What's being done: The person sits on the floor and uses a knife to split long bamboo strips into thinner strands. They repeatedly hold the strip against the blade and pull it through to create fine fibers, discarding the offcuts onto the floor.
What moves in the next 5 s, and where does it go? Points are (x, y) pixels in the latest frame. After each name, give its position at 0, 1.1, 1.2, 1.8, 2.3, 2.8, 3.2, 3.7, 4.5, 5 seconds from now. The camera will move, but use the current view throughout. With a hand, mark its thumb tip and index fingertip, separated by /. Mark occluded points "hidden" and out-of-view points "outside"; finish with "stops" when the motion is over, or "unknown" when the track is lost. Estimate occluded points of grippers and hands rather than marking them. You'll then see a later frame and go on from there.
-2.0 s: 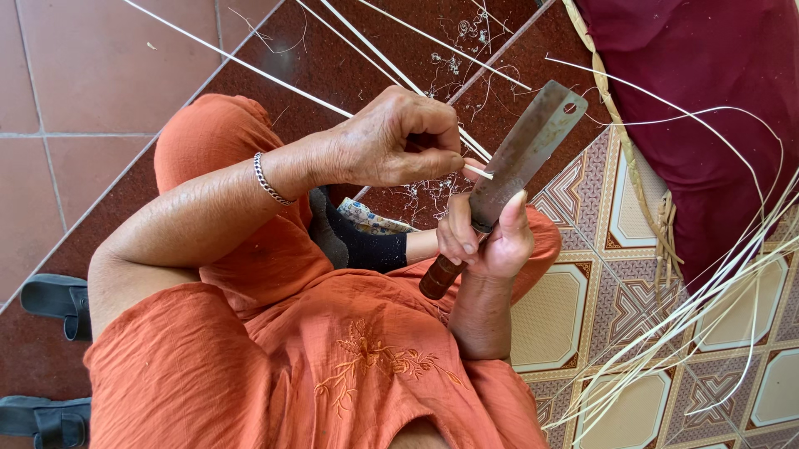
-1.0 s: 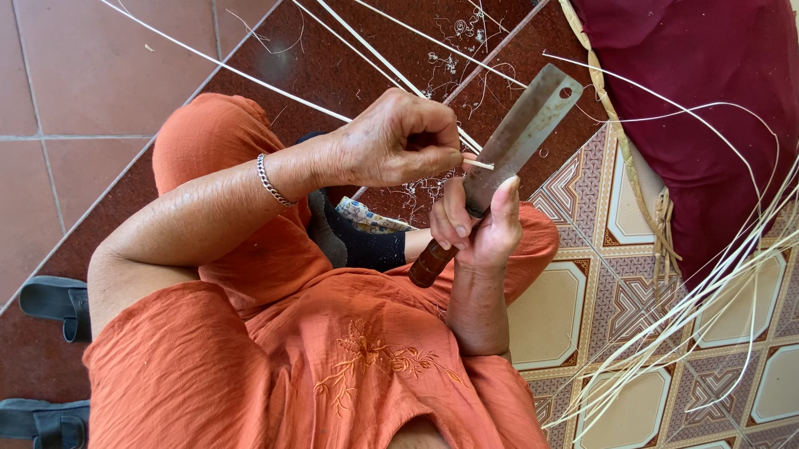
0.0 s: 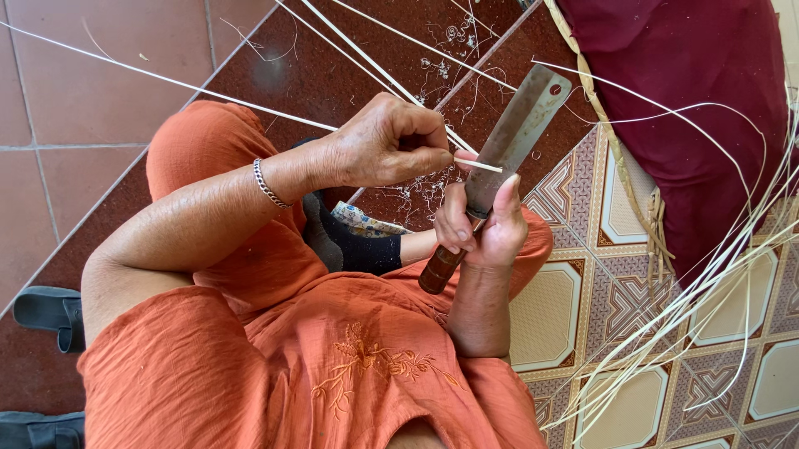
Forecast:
cleaver knife with wooden handle: (502, 162) (486, 154) (473, 153) (484, 146) (533, 145) (545, 163) (532, 220) (527, 364) (651, 212) (618, 157)
long bamboo strip: (335, 128) (357, 130) (364, 120) (346, 122) (424, 146) (451, 137) (453, 215) (424, 352) (471, 228) (450, 160)
left hand: (445, 159)/(434, 161) (461, 172)/(423, 159) (466, 176)/(411, 153) (436, 154)/(422, 156) (396, 153)/(399, 155) (438, 142)/(441, 135) (429, 201)/(445, 198) (412, 322)/(437, 326) (460, 234)/(454, 222) (442, 162)/(435, 156)
right hand: (521, 177)/(462, 151) (495, 179)/(461, 153) (485, 182)/(454, 158) (495, 162)/(461, 148) (560, 161)/(508, 137) (558, 183)/(510, 146) (553, 237)/(486, 224) (561, 382)/(482, 383) (659, 230)/(613, 210) (649, 158)/(616, 135)

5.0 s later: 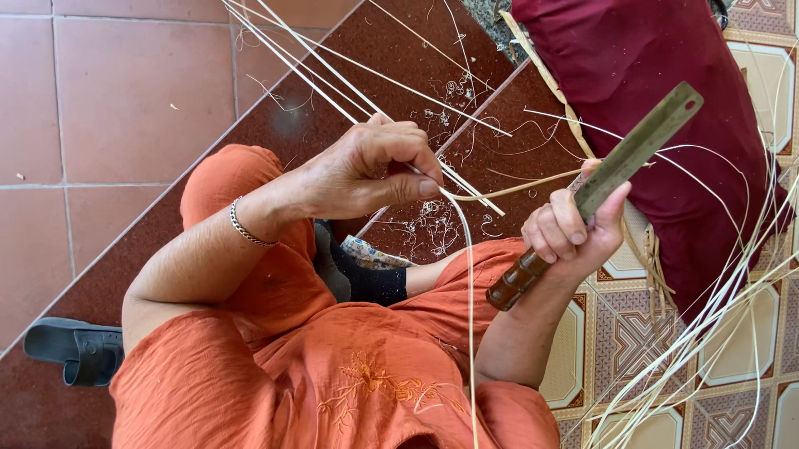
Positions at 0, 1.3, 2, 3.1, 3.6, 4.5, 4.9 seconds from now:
cleaver knife with wooden handle: (599, 185) (492, 170) (499, 139) (517, 152) (489, 143) (415, 246) (354, 324)
long bamboo strip: (444, 193) (443, 137) (440, 128) (408, 125) (423, 120) (428, 271) (376, 290)
left hand: (435, 195)/(429, 190) (431, 135)/(427, 132) (426, 127)/(424, 125) (396, 125)/(395, 123) (416, 124)/(416, 127) (413, 255)/(417, 248) (368, 278)/(374, 260)
right hand: (628, 184)/(594, 165) (513, 188)/(472, 140) (521, 143)/(479, 130) (537, 138)/(507, 133) (510, 138)/(473, 124) (473, 301)/(434, 276) (434, 351)/(404, 299)

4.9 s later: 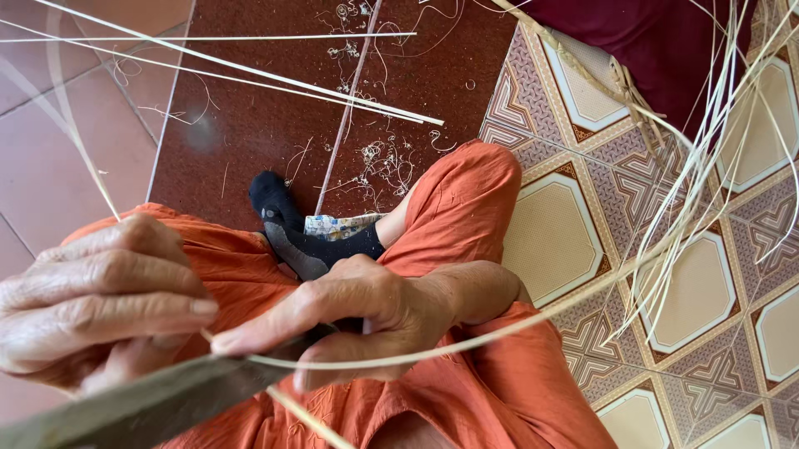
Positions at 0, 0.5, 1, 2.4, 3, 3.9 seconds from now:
cleaver knife with wooden handle: (187, 393) (234, 383) (364, 226) (428, 79) (440, 71) (311, 171)
long bamboo strip: (212, 339) (193, 344) (310, 230) (243, 133) (262, 142) (283, 159)
left hand: (201, 328)/(197, 308) (166, 335)/(175, 301) (264, 216)/(253, 217) (218, 129)/(230, 145) (241, 154)/(251, 149) (276, 163)/(285, 159)
right hand: (315, 369)/(258, 331) (295, 387)/(238, 345) (410, 249)/(354, 250) (454, 57)/(405, 56) (462, 42)/(421, 39) (312, 148)/(293, 163)

